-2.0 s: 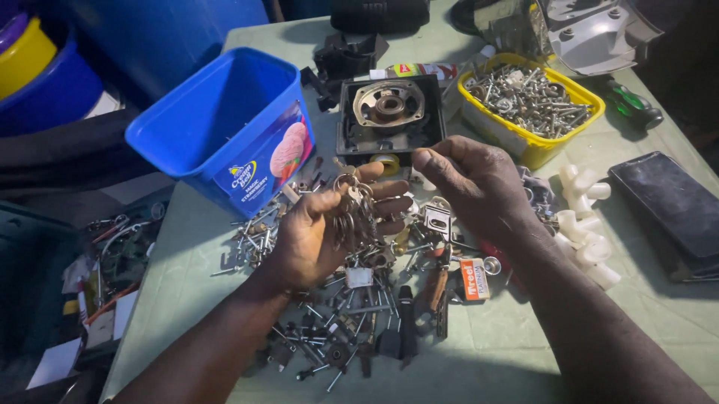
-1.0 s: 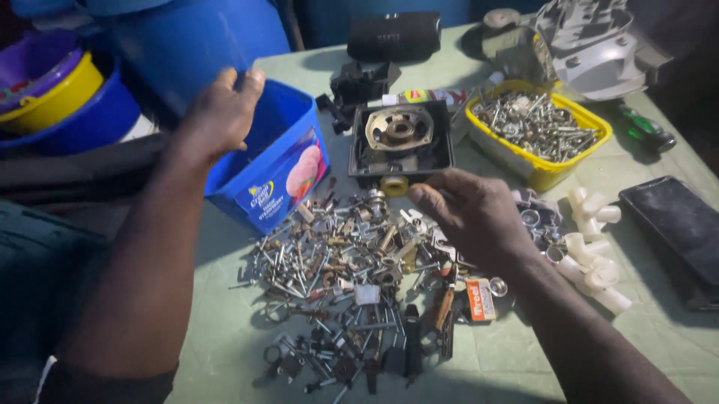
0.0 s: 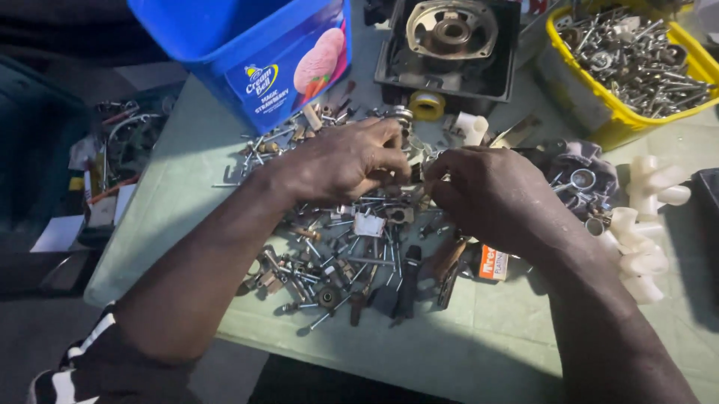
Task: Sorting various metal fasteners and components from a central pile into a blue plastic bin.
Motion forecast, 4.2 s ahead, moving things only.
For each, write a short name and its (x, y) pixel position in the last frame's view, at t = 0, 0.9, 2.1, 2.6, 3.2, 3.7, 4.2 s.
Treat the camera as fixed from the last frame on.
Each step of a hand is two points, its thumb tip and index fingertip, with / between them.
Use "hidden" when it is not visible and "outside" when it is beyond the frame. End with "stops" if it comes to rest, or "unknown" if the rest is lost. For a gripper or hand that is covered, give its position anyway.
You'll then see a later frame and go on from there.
small bronze metal clips: (415, 172) (371, 78) (362, 82) (352, 167) (352, 134) (333, 117) (307, 94)
silver bolt: hidden hidden hidden hidden hidden (418, 151) (431, 188)
left hand: (387, 182)/(393, 187) (365, 96)/(365, 89) (357, 97)/(372, 66) (356, 189)/(362, 175) (363, 150)/(378, 147) (380, 144)/(392, 139) (338, 102)/(335, 93)
right hand: (436, 185)/(435, 179) (419, 174)/(416, 181) (389, 200)/(389, 170) (381, 181)/(388, 175) (426, 168)/(415, 158) (425, 166)/(413, 117) (411, 184)/(413, 188)

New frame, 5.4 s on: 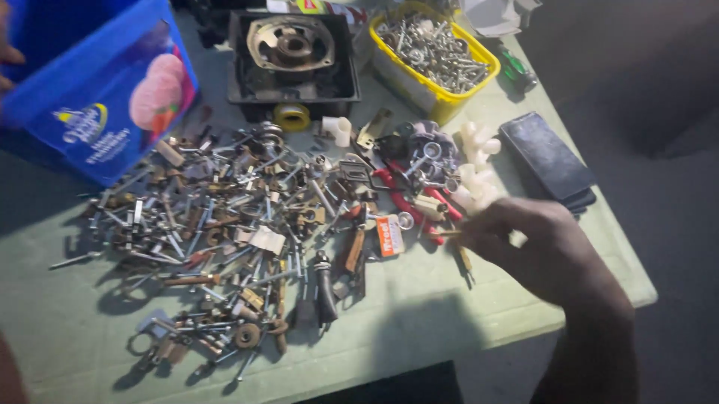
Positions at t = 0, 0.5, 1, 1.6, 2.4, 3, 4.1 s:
thin brass pin: (447, 233) (465, 253) hidden hidden hidden hidden hidden
left hand: (24, 25)/(39, 40) (99, 27)/(145, 69) (244, 201)/(257, 196) (227, 205)/(242, 200) (242, 204)/(239, 199) (250, 193)/(241, 181) (244, 189)/(241, 177)
right hand: (460, 243)/(457, 242) (535, 236)/(525, 225) (317, 197)/(314, 201) (300, 201)/(294, 196) (303, 240)/(296, 238) (284, 272)/(296, 271) (406, 216)/(399, 215)

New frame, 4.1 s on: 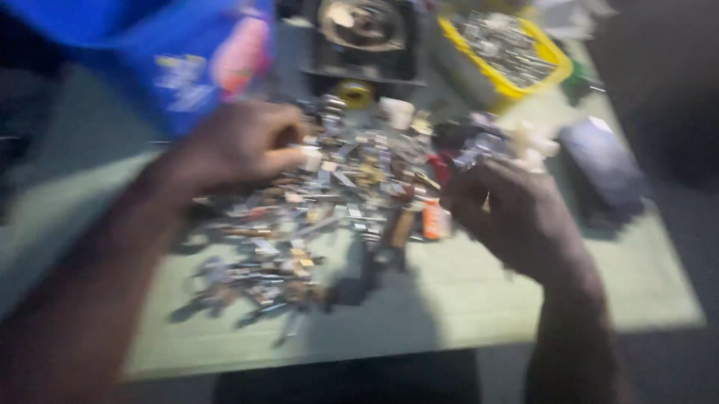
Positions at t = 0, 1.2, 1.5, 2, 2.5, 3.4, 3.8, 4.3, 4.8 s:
thin dark metal pin: hidden hidden hidden hidden hidden (364, 147) (525, 246) hidden hidden
left hand: (301, 156)/(299, 145) (258, 136)/(263, 131) (268, 125)/(274, 111) (291, 182)/(285, 186) (280, 171)/(281, 165) (329, 136)/(338, 122) (313, 155)/(319, 134) (311, 146)/(320, 138) (304, 164)/(311, 162)
right hand: (459, 201)/(452, 199) (303, 201)/(319, 198) (368, 163)/(352, 150) (351, 195)/(362, 190) (375, 148)/(356, 125) (375, 163)/(374, 155) (534, 261)/(535, 275) (590, 225)/(552, 235) (370, 149)/(382, 164)

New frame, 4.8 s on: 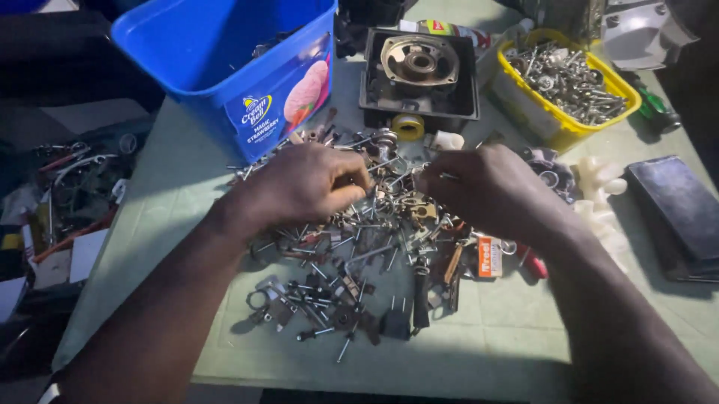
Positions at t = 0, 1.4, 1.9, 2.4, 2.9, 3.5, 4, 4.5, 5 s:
left hand: (358, 193)/(364, 191) (378, 164)/(391, 143) (201, 12)/outside (332, 140)/(343, 132) (345, 171)/(342, 166) (342, 178)/(338, 174) (365, 155)/(385, 137) (352, 175)/(365, 158) (370, 162)/(381, 137)
right hand: (423, 183)/(433, 196) (416, 230)/(426, 221) (415, 210)/(433, 214) (409, 193)/(413, 196) (403, 202)/(408, 198) (411, 190)/(414, 190) (395, 187)/(399, 180) (431, 152)/(425, 152) (396, 172)/(399, 167)

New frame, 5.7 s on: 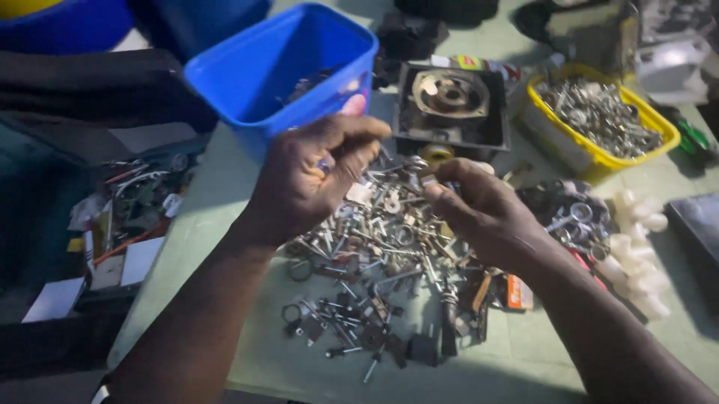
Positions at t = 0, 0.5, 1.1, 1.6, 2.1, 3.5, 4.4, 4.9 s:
slim metal rod: hidden hidden hidden hidden hidden hidden (466, 238) (607, 296)
left hand: (375, 151)/(387, 131) (266, 87)/(272, 65) (265, 92)/(275, 72) (383, 233)/(384, 232) (380, 234)/(379, 230) (391, 208)/(390, 209) (390, 227)/(405, 217) (377, 226)/(391, 214)
right hand: (430, 189)/(429, 194) (274, 28)/outside (385, 217)/(410, 229) (422, 243)/(425, 246) (405, 259)/(416, 252) (443, 217)/(440, 209) (463, 218)/(458, 221) (644, 317)/(650, 306)

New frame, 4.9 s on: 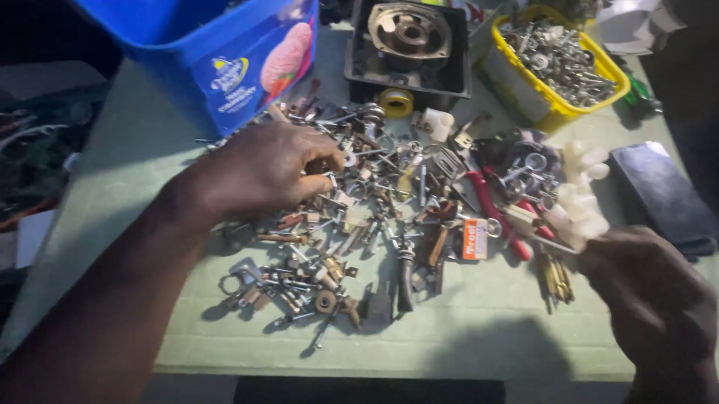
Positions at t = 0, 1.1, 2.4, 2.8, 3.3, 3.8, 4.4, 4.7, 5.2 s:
left hand: (325, 182)/(341, 169) (320, 181)/(325, 172) (353, 145)/(373, 150) (343, 128)/(358, 132) (335, 119)/(356, 125) (342, 129)/(362, 134) (369, 176)/(386, 165) (346, 154)/(367, 153) (366, 141)/(365, 151)
right hand: (586, 262)/(592, 252) (414, 175)/(432, 198) (383, 235)/(406, 237) (404, 203)/(401, 215) (349, 263)/(369, 282) (351, 211)/(357, 214) (383, 161)/(386, 121) (398, 146)/(397, 119) (369, 168)/(372, 160)

